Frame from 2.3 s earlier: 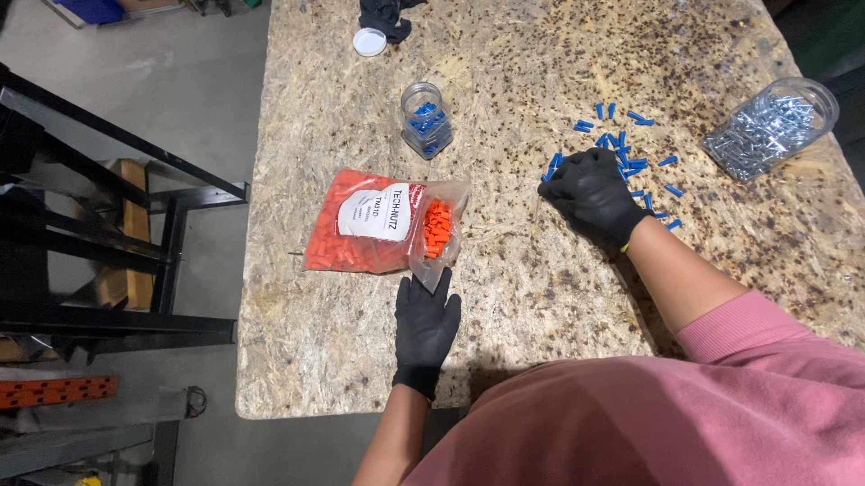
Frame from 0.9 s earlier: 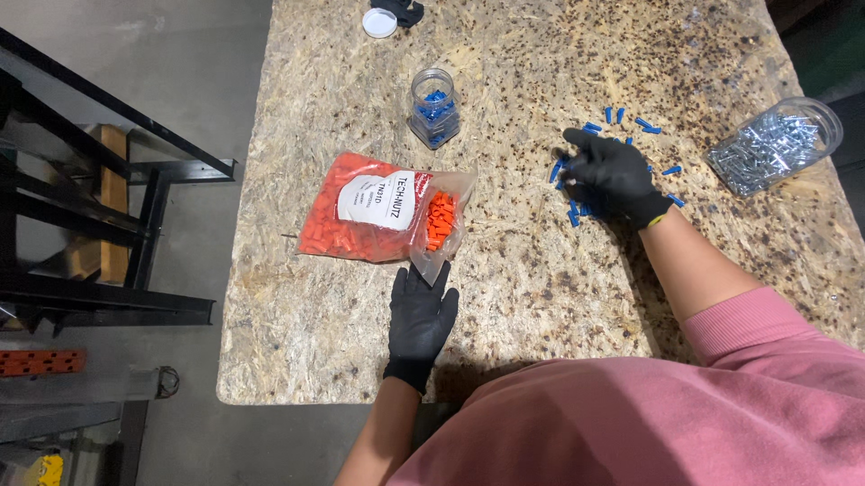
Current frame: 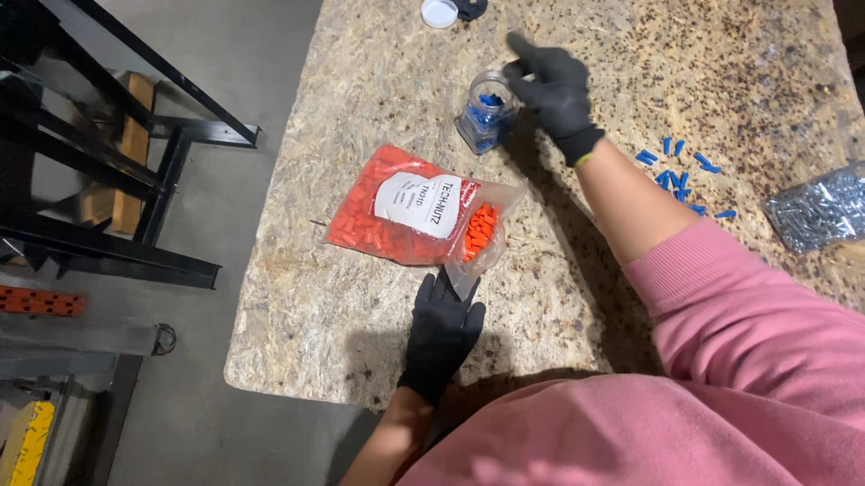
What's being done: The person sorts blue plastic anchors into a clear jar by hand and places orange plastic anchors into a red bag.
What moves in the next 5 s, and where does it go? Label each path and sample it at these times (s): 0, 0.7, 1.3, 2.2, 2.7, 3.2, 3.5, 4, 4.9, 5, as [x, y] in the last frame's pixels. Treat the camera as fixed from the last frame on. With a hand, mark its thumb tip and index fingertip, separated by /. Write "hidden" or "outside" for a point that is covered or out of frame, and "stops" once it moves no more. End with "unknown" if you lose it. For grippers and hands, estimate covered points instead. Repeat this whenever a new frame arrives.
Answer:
blue plastic anchor: [605, 186] [605, 186] [605, 186] [605, 186] [594, 195] [575, 177] [495, 96] hidden hidden hidden
left hand: [474, 301]/[472, 307] [482, 307]/[478, 274] [485, 307]/[481, 276] [479, 307]/[479, 271] [490, 307]/[489, 276] [486, 302]/[484, 274] stops
right hand: [509, 80]/[516, 40] [606, 213]/[616, 217] [598, 213]/[606, 209] [554, 93]/[552, 79] [596, 195]/[596, 191] [573, 178]/[579, 180] [508, 104]/[508, 92] [600, 134]/[611, 134] [497, 79]/[505, 84] [524, 68]/[529, 74]

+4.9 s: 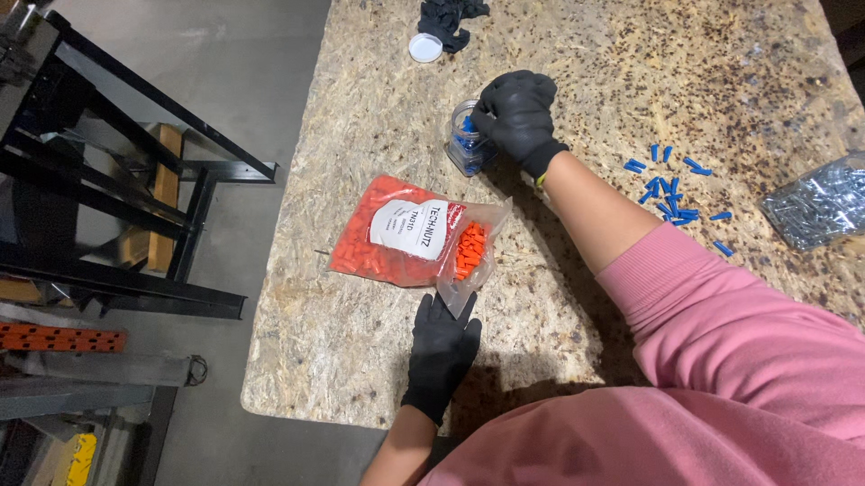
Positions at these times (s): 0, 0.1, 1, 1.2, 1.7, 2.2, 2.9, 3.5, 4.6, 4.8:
blue plastic anchor: hidden hidden hidden hidden hidden hidden hidden hidden [604, 239] [540, 141]
right hand: [476, 109]/[485, 113] [500, 97]/[505, 102] [582, 163]/[596, 170] [505, 112]/[510, 106] [608, 141]/[616, 147] [629, 214]/[637, 209] [613, 174]/[619, 165] [474, 115]/[475, 113] [602, 238]/[624, 241] [548, 143]/[565, 155]

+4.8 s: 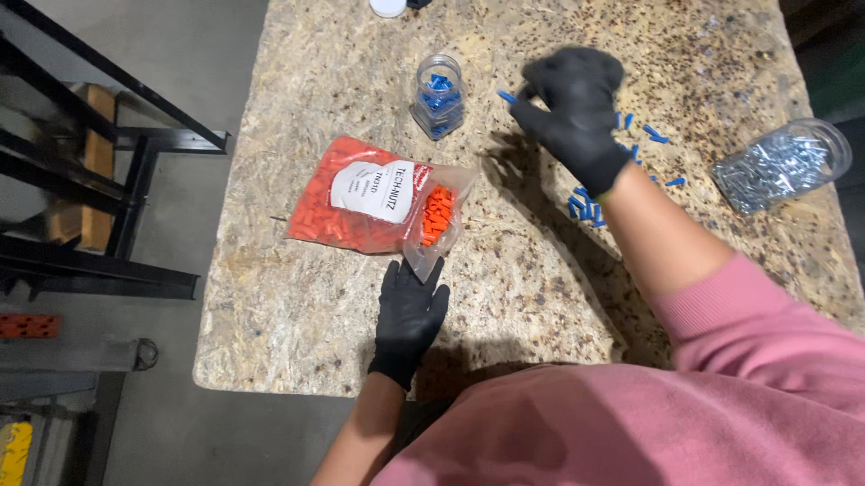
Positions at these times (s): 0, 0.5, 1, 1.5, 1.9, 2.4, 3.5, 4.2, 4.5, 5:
blue plastic anchor: hidden hidden [574, 194] [511, 86] hidden hidden hidden hidden hidden hidden
blue plastic anchor: hidden hidden hidden hidden hidden hidden hidden [570, 191] [560, 182] [435, 78]
right hand: [515, 99]/[531, 112] [548, 86]/[553, 95] [560, 214]/[579, 218] [514, 85]/[533, 99] [481, 51]/[491, 60] [569, 203]/[575, 201] [534, 85]/[540, 90] [580, 161]/[584, 151] [557, 185]/[568, 186] [445, 70]/[441, 62]

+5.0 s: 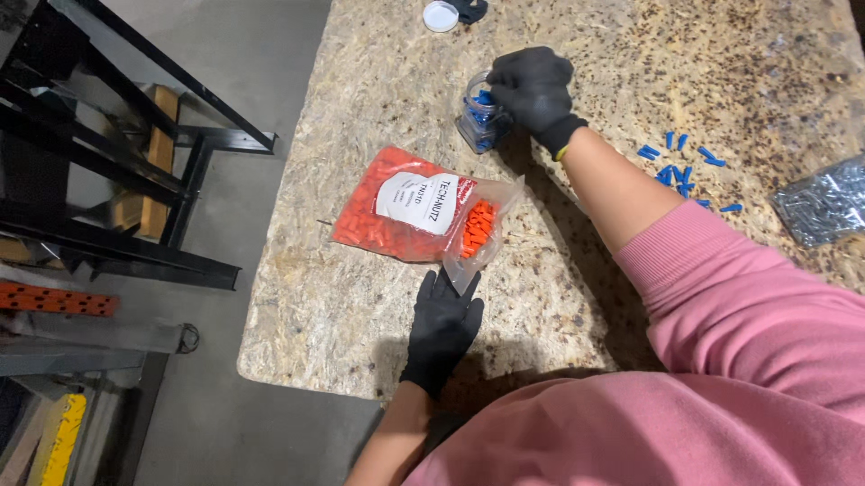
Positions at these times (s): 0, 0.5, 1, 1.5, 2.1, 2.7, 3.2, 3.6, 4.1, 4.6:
blue plastic anchor: hidden hidden [575, 201] [528, 179] hidden hidden hidden hidden hidden hidden
right hand: [496, 87]/[492, 79] [637, 196]/[650, 201] [592, 172]/[618, 184] [529, 184]/[527, 175] [519, 68]/[517, 59] [651, 199]/[649, 192] [638, 198]/[644, 192] [633, 119]/[628, 108] [491, 85]/[489, 76] [652, 135]/[656, 138]

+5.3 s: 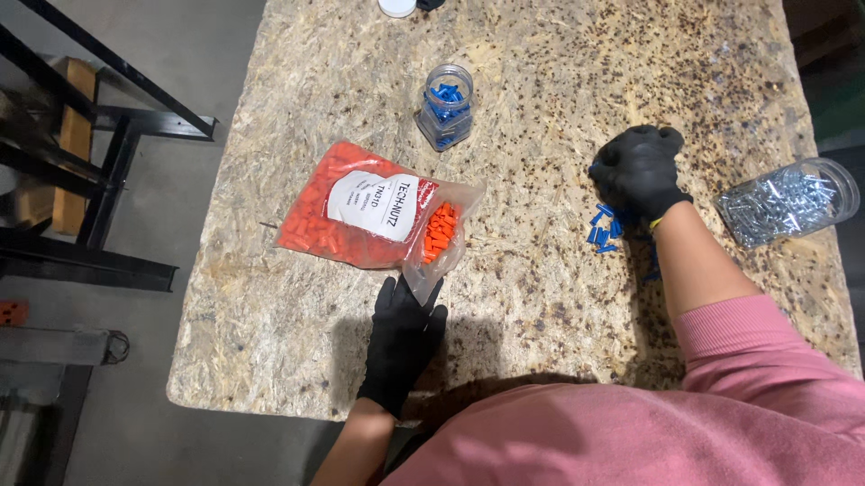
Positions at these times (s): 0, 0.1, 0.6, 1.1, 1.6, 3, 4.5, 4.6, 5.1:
blue plastic anchor: hidden hidden hidden [594, 172] [536, 107] hidden hidden hidden hidden
right hand: [588, 164]/[602, 170] [582, 144]/[601, 157] [455, 68]/[468, 86] [603, 159]/[607, 154] [530, 105]/[546, 116] [606, 137]/[645, 137] [458, 91]/[453, 83] [472, 82]/[463, 70] [645, 125]/[670, 149]

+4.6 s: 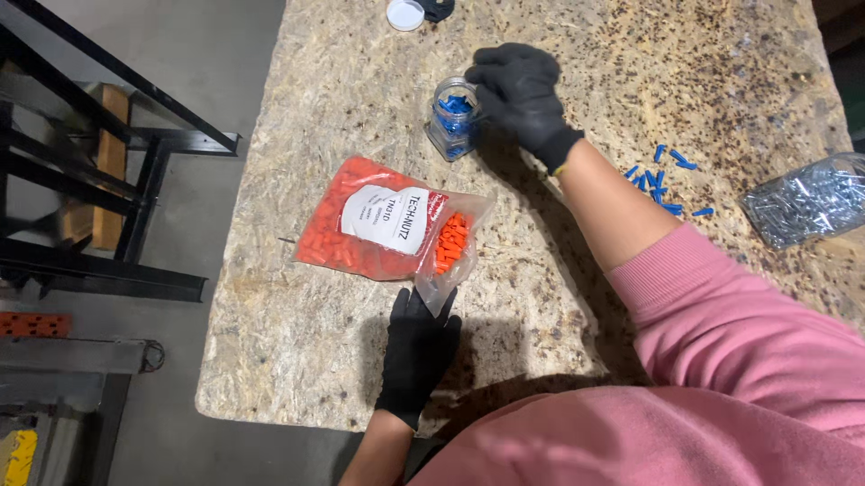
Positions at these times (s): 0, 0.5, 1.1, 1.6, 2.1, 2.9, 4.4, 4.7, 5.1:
left hand: [454, 317]/[455, 286] [455, 314]/[454, 282] [456, 316]/[452, 283] [456, 316]/[455, 285] [454, 315]/[455, 284] [456, 312]/[458, 283] [458, 317]/[460, 284] [458, 315]/[458, 285] [446, 318]/[450, 325]
right hand: [480, 88]/[471, 77] [663, 121]/[692, 145] [628, 108]/[633, 115] [492, 66]/[499, 96] [700, 142]/[701, 148] [485, 63]/[493, 73] [476, 83]/[476, 80] [646, 106]/[656, 110] [641, 159]/[634, 159]

